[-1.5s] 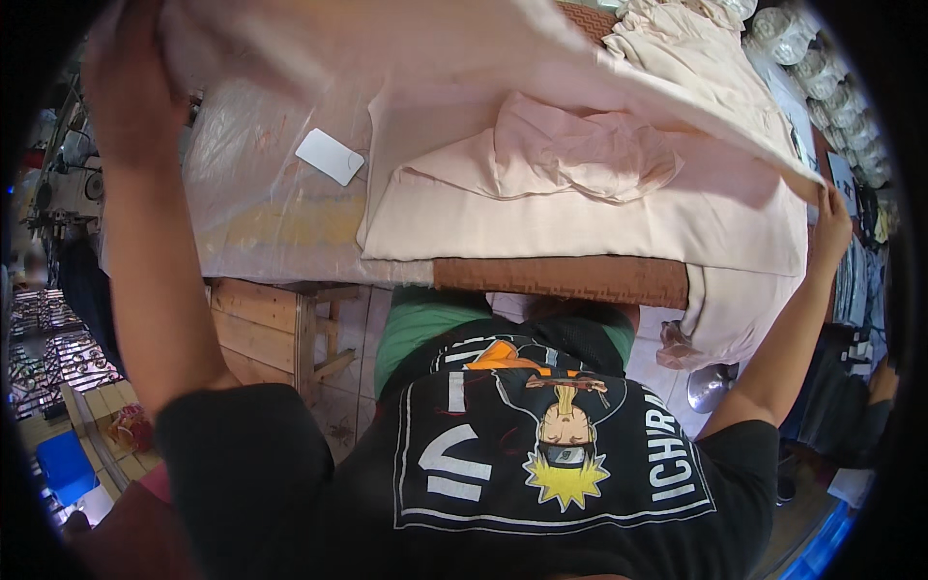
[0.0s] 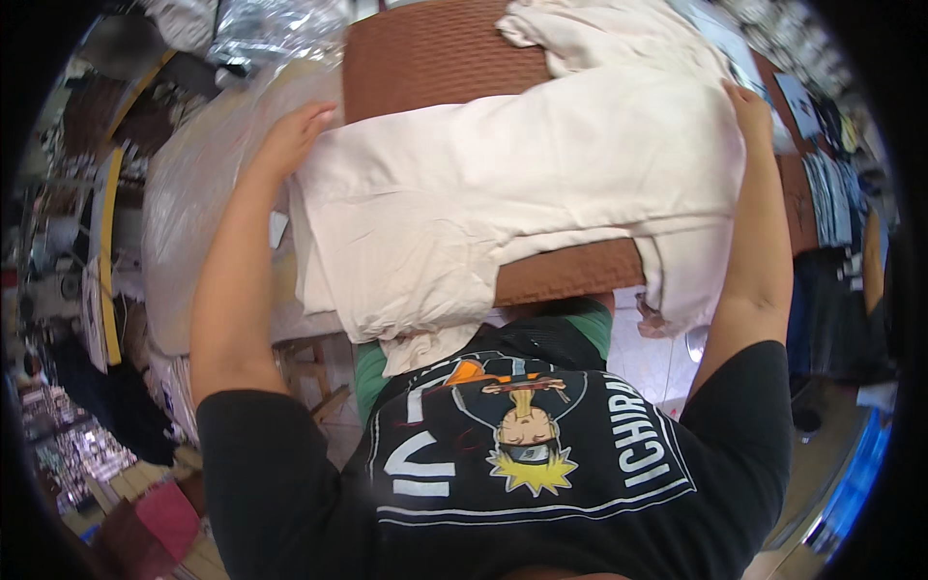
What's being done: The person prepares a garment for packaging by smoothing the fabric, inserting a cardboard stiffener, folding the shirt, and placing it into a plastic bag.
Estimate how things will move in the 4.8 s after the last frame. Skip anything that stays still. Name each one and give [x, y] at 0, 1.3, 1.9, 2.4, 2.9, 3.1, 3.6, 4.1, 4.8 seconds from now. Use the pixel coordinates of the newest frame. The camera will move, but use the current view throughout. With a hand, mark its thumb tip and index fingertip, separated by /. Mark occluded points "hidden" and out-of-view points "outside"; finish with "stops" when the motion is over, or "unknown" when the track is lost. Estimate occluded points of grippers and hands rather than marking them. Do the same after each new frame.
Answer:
cream buttoned shirt with hang tag: [508, 188] [543, 189] [536, 188] [454, 201] [449, 205] [444, 206] [433, 234] [444, 239] [445, 288]
right hand: [721, 80]/[731, 89] [705, 118]/[722, 90] [752, 181]/[764, 175] [578, 112]/[573, 84] [394, 192]/[380, 162] [394, 191]/[380, 163] [484, 314]/[489, 300] [412, 383]/[400, 370] [393, 373]/[369, 323]

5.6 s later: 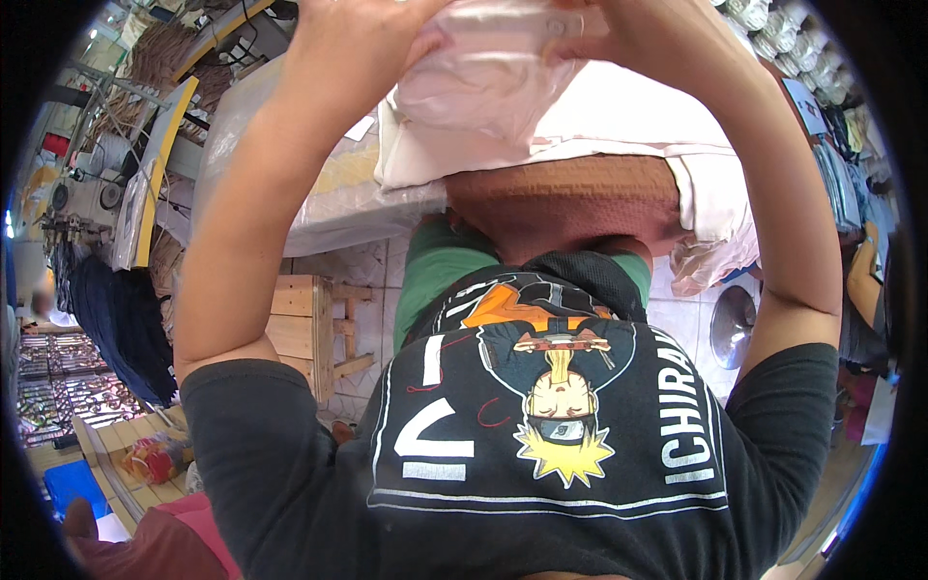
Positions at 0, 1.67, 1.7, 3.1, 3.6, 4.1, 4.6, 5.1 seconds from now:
cream buttoned shirt with hang tag: [536, 94] [561, 124] [562, 123] [542, 125] [516, 111] [516, 114] [511, 111] [519, 119]
left hand: [429, 33]/outside [427, 79]/[425, 83] [426, 78]/[422, 79] [543, 135]/[523, 92] [386, 89]/[384, 76] [420, 114]/[421, 104] [424, 137]/[418, 119] [381, 90]/[378, 87]
right hand: [565, 46]/[587, 15] [609, 49]/[606, 49] [608, 45]/[605, 46] [567, 112]/[564, 81] [498, 109]/[488, 92] [447, 112]/[447, 106] [446, 126]/[445, 119] [448, 136]/[436, 124]

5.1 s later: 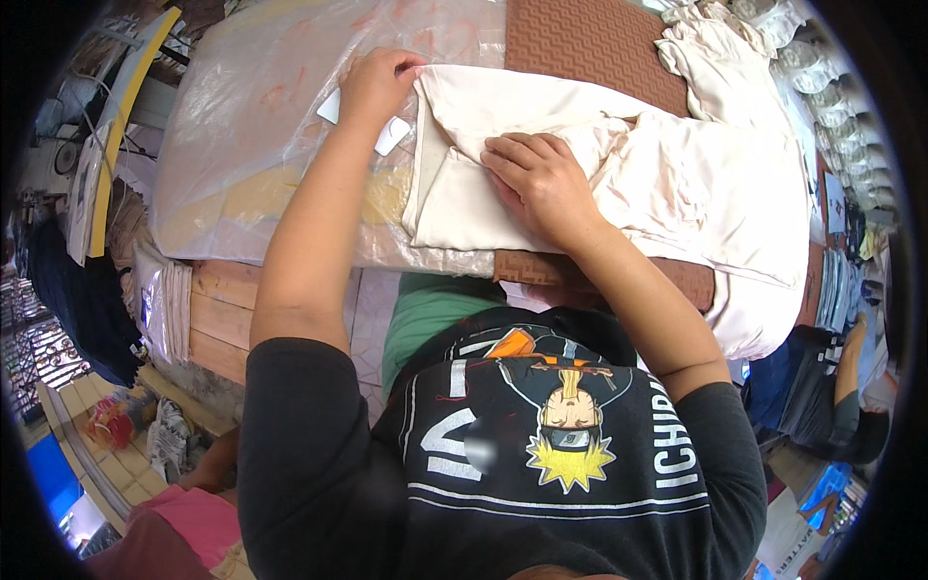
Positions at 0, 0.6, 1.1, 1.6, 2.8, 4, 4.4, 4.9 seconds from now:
cream buttoned shirt with hang tag: [587, 171] [601, 181] [682, 200] [690, 182] [709, 207] [688, 199] stops
left hand: [418, 71]/[414, 63] [427, 123]/[417, 115] [593, 114]/[599, 85] [749, 206]/[759, 178] [759, 110]/[753, 130] [763, 149]/[748, 114] [758, 150]/[741, 128] [745, 133]/[752, 113]
right hand: [504, 177]/[493, 156] [508, 180]/[497, 158] [746, 182]/[758, 169] [781, 234]/[784, 242] [793, 249]/[797, 233] [774, 226]/[779, 222] [766, 220]/[770, 220] [758, 225]/[772, 201]

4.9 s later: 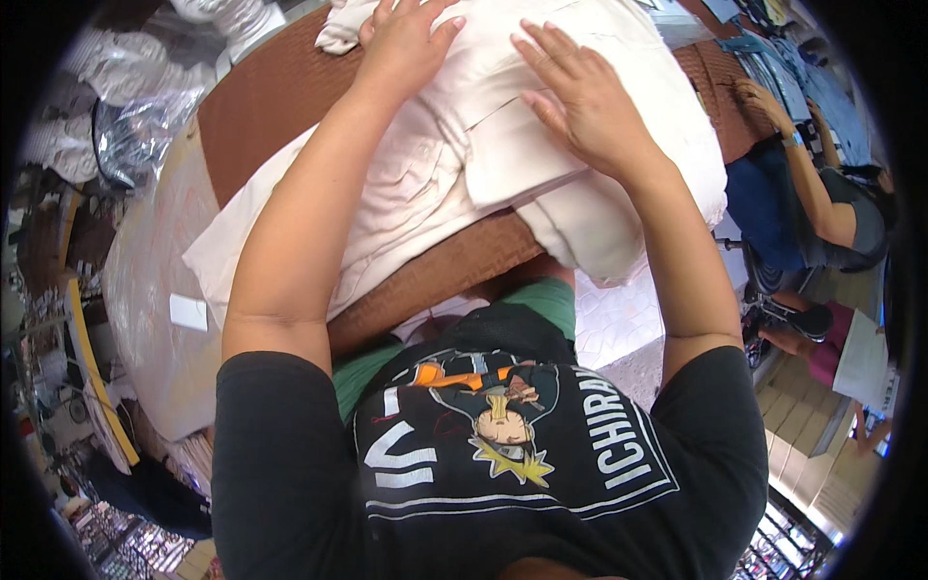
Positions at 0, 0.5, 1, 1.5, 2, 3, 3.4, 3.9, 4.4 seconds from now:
cream buttoned shirt with hang tag: [420, 167] [378, 195] [378, 202] [387, 189] [387, 186] [388, 190] [395, 190] [376, 186] [356, 204]
left hand: [443, 24]/outside [434, 187]/[426, 160] [412, 176]/[407, 154] [494, 206]/[490, 183] [522, 168]/[512, 138] [392, 58]/[377, 57] [423, 74]/[408, 49] [556, 160]/[524, 109] [512, 128]/[506, 97]
right hand: [536, 103]/[528, 59] [468, 176]/[459, 162] [686, 297]/[697, 289] [576, 134]/[591, 127] [559, 134]/[591, 131] [503, 210]/[503, 201] [540, 158]/[553, 143] [559, 113]/[568, 132] [523, 37]/[454, 30]

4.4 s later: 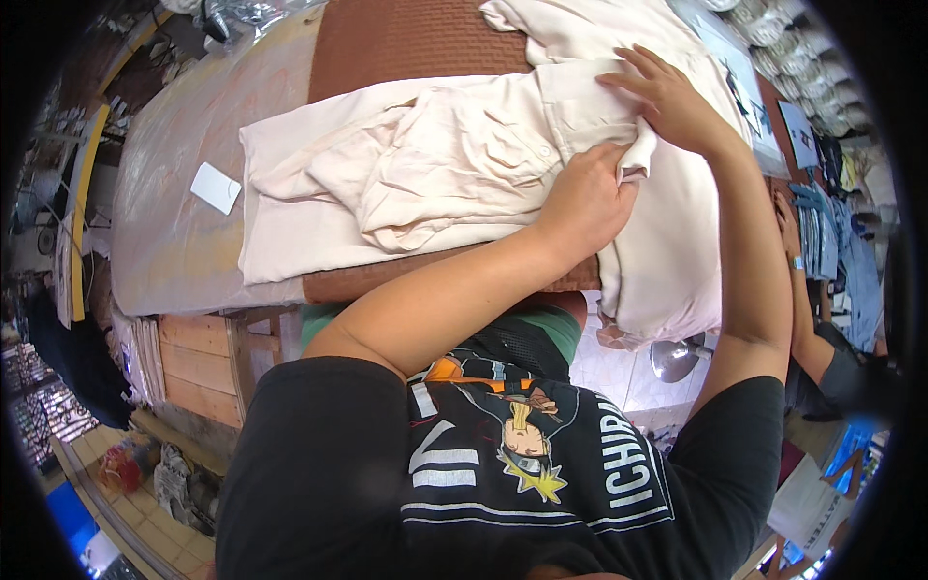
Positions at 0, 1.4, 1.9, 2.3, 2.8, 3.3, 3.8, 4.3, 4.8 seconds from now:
cream buttoned shirt with hang tag: [450, 167] [336, 184] [322, 184] [303, 189] [320, 189] [318, 193] [331, 182] [324, 185] [316, 189]
left hand: [631, 175]/[634, 147] [253, 236]/[277, 219] [272, 268]/[261, 240] [258, 212]/[255, 195] [257, 196]/[255, 187] [300, 226]/[293, 175] [284, 257]/[291, 234] [274, 196]/[273, 183] [258, 205]/[254, 198]
right hand: [657, 104]/[609, 68] [297, 107]/[304, 98] [279, 120]/[283, 118] [295, 95]/[298, 67] [381, 164]/[374, 153] [426, 217]/[413, 196] [460, 245]/[459, 234] [373, 170]/[368, 160] [328, 174]/[313, 159]

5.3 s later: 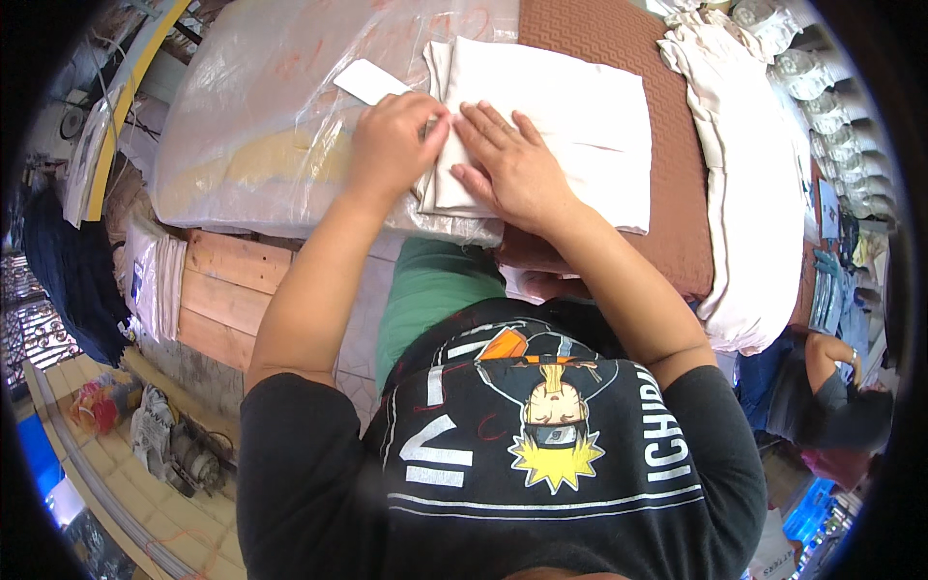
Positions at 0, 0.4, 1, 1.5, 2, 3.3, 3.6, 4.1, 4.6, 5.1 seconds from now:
cream buttoned shirt with hang tag: [539, 138] [540, 135] [535, 140] [530, 139] [537, 131] [616, 82] [688, 188] [601, 203] [588, 208] [586, 209]
left hand: [444, 113]/[438, 100] [469, 46]/[444, 50] [428, 59]/[413, 62] [436, 191]/[415, 171] [380, 121]/[384, 96] outside outside [546, 76]/[536, 75] [540, 85]/[544, 81] [554, 68]/[544, 65]

